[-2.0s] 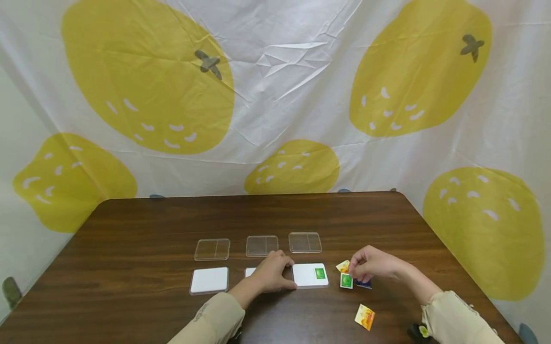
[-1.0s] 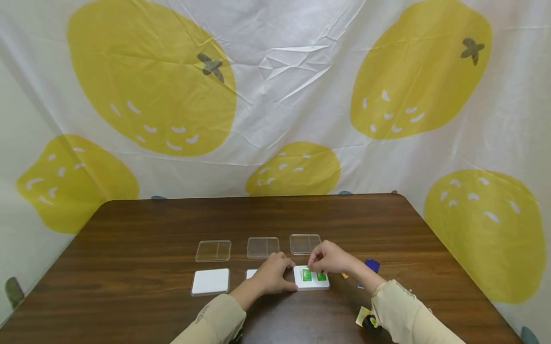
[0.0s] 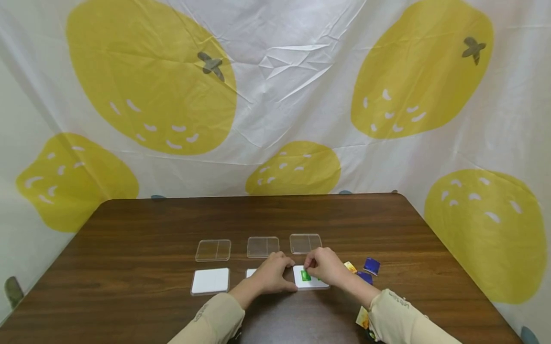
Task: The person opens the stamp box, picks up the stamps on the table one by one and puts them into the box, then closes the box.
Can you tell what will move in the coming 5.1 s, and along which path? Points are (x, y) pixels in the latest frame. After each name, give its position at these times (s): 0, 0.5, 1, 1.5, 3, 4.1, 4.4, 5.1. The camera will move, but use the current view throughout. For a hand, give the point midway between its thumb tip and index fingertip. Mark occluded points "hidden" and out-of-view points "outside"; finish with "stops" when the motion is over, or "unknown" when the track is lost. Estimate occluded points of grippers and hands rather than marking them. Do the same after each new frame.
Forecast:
yellow-orange stamp: (363, 317) (363, 317) (363, 317) (365, 319) (355, 313) (283, 283) (275, 280) (273, 281)
left hand: (298, 272) (274, 273) (255, 275) stops
right hand: (308, 264) (317, 262) (336, 273) (364, 302) (356, 296) (290, 268) (282, 266) (278, 266)

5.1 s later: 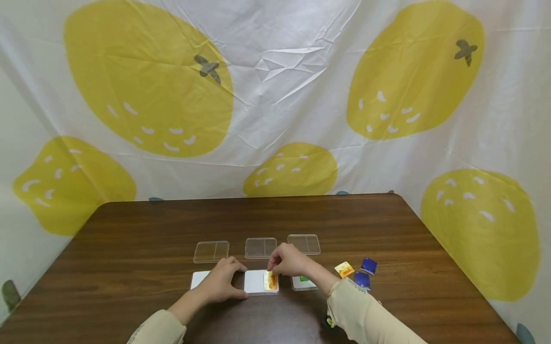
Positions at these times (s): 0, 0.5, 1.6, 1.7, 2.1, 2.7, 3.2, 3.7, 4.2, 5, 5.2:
yellow-orange stamp: (344, 269) (344, 269) (344, 269) (344, 269) (344, 269) (343, 269) (342, 268) (343, 269) (344, 267) (334, 262) (325, 261)
right hand: (276, 266) (275, 267) (331, 248) (338, 251) (348, 260) (344, 263) (343, 262) (345, 259) (345, 255) (335, 249) (327, 248)

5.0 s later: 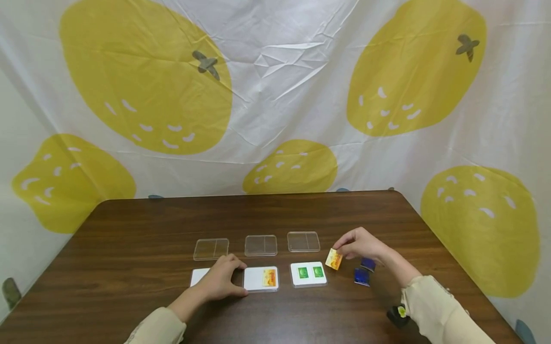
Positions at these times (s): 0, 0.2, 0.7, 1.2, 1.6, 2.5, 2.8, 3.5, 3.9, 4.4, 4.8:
yellow-orange stamp: (334, 259) (325, 258) (291, 262) (261, 276) (254, 280) stops
left hand: (253, 275) (253, 274) (253, 275) (252, 275) (252, 275) (252, 275) (252, 274) (204, 274) stops
right hand: (335, 246) (326, 246) (294, 249) (266, 261) (260, 264) (257, 263) (261, 259) (323, 264) (354, 261) (363, 270) (362, 268)

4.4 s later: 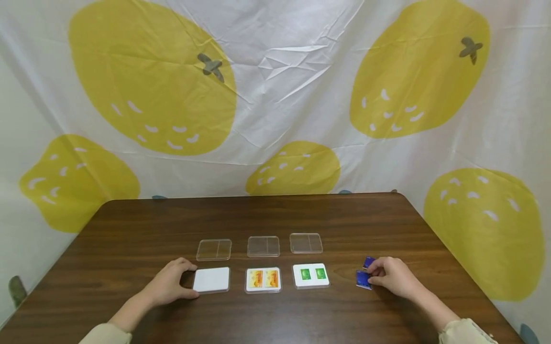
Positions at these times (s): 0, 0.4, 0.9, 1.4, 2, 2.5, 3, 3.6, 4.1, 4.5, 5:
dark blue stamp: (363, 279) (362, 279) (362, 280) (362, 281) (362, 281) (362, 282) (356, 277) (319, 269) (262, 271) (233, 273) (219, 275)
right hand: (366, 271) (365, 270) (365, 272) (365, 273) (365, 273) (367, 271) (364, 266) (329, 258) (275, 260) (247, 262) (233, 263)

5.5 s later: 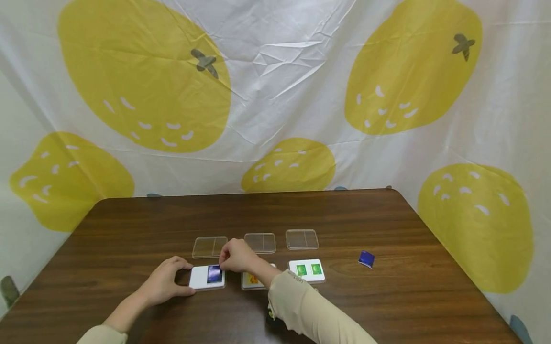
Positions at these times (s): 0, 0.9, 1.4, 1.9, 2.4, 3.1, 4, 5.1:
dark blue stamp: (367, 259) (367, 259) (367, 259) (367, 259) (367, 259) (366, 259) (369, 262) (348, 260)
right hand: (228, 261) (229, 262) (232, 256) (279, 248) (345, 238) (364, 250) (369, 252) (350, 248)

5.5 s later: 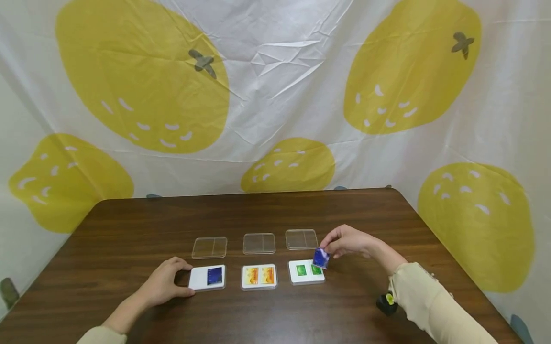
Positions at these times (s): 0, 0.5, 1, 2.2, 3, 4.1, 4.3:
dark blue stamp: (320, 258) (279, 256) (230, 267) (198, 276) stops
right hand: (323, 245) (283, 244) (239, 253) (208, 261) (210, 257) (224, 243) (226, 244)

